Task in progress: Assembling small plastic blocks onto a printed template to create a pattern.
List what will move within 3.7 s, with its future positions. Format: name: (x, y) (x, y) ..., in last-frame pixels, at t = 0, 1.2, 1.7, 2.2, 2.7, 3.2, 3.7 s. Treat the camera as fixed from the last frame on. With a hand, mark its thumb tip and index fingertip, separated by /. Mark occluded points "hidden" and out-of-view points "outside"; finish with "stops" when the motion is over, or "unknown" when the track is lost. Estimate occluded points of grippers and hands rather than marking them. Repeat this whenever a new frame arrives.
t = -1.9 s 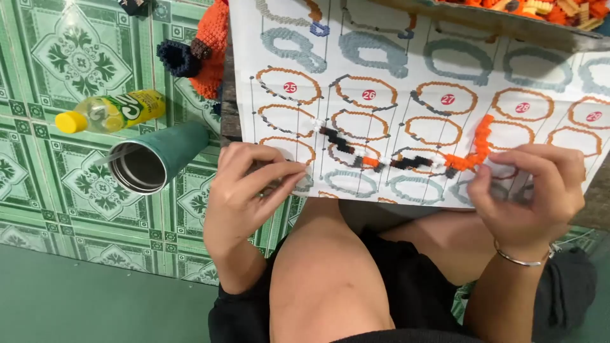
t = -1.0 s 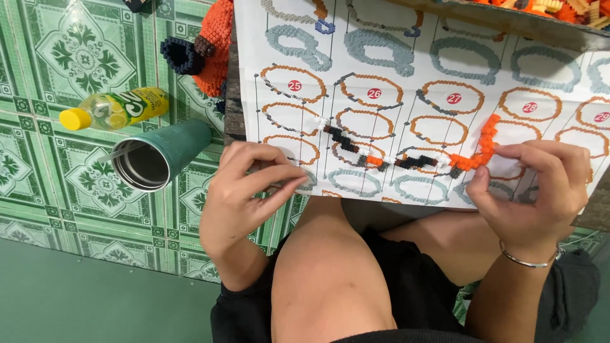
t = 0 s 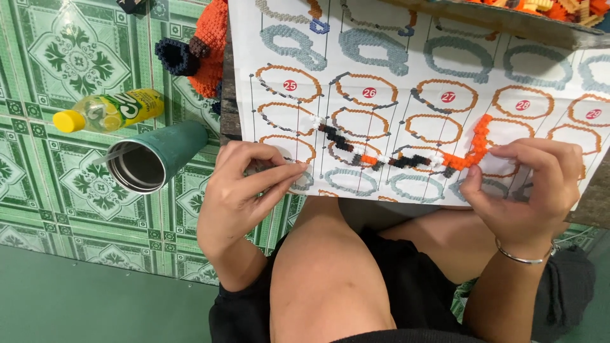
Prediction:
right hand: (480, 164)/(504, 150) (477, 166)/(496, 147) (480, 163)/(501, 127) (481, 164)/(507, 127) (479, 165)/(503, 129) (481, 167)/(498, 130) (457, 174)/(495, 114)

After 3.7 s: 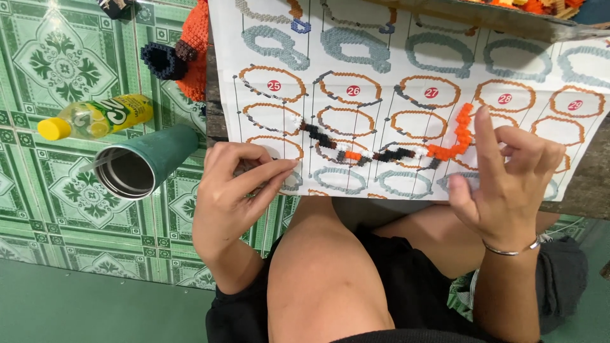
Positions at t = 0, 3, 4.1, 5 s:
orange, black and white block chain: (388, 155) (388, 155) (389, 134) (398, 135)
left hand: (287, 175)/(291, 161) (500, 283)/(528, 256) (443, 184)/(484, 168) (478, 195)/(504, 175)
right hand: (447, 170)/(480, 111) outside (519, 160)/(529, 148) outside

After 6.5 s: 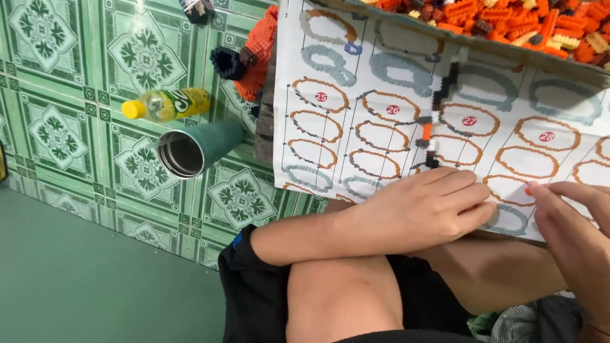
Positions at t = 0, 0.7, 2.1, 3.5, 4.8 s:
small orange block: (529, 190) (499, 204) (500, 202) (500, 203) (518, 200)
left hand: (472, 211)/(483, 203) (469, 208)/(488, 198) (472, 206)/(488, 197) (469, 205)/(486, 201) (329, 183)/(329, 173)
right hand: (543, 214)/(533, 188) (515, 214)/(515, 199) (514, 214)/(517, 203) (521, 217)/(519, 207) (525, 206)/(529, 193)

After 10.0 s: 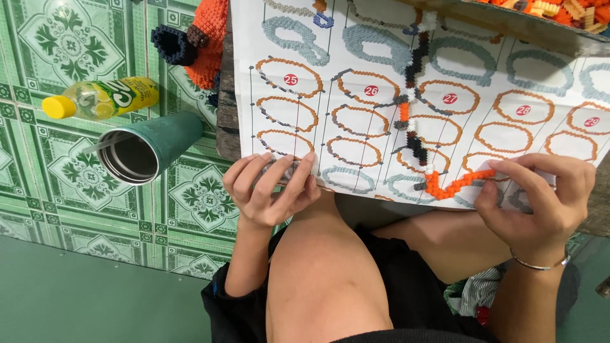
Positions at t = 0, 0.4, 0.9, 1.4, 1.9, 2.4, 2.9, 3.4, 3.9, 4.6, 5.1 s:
orange, black and white block chain: (415, 145) (415, 145) (415, 145) (415, 145) (415, 153) (474, 158) (554, 140) stops
small orange block: (491, 173) (491, 173) (491, 173) (491, 173) (492, 188) (564, 177) (605, 162) stops
small orange block: hidden hidden hidden hidden hidden hidden hidden outside (574, 128) (558, 145) (558, 145)
long orange block: hidden hidden hidden hidden hidden hidden hidden hidden hidden (517, 123) outside
left hand: (307, 170)/(313, 155) (306, 172)/(312, 154) (306, 171)/(312, 153) (306, 171)/(311, 150) (317, 177)/(321, 155) outside outside outside (523, 130)/(530, 116) (503, 137)/(515, 106) (603, 156)/outside
right hand: (494, 179)/(497, 166) (492, 179)/(497, 165) (491, 180)/(496, 165) (492, 177)/(497, 164) (485, 193)/(489, 180) (514, 183)/(526, 157) (516, 188)/(526, 158) (517, 186)/(526, 156) (519, 177)/(524, 153) (519, 167)/(524, 148) (505, 177)/(518, 165)

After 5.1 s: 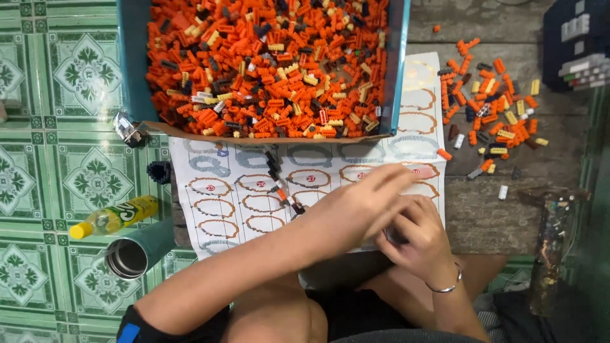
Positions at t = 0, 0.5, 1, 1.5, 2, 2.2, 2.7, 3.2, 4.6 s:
small orange block: hidden hidden hidden hidden hidden (376, 64) (350, 187) stops
left hand: (386, 210)/(408, 178) (326, 59)/(324, 57) (342, 68)/(340, 67) (347, 68)/(351, 61) (363, 45)/(359, 39) (371, 72)/(375, 63) (336, 193)/(359, 167) (367, 32)/(380, 16) (365, 18)/(370, 21)
right hand: (376, 229)/(380, 219) (379, 231)/(372, 215) (377, 232)/(371, 216) (378, 232)/(371, 216) (385, 216)/(376, 202) (385, 214)/(376, 200) (381, 226)/(375, 210) (384, 222)/(377, 208) (385, 222)/(378, 207)

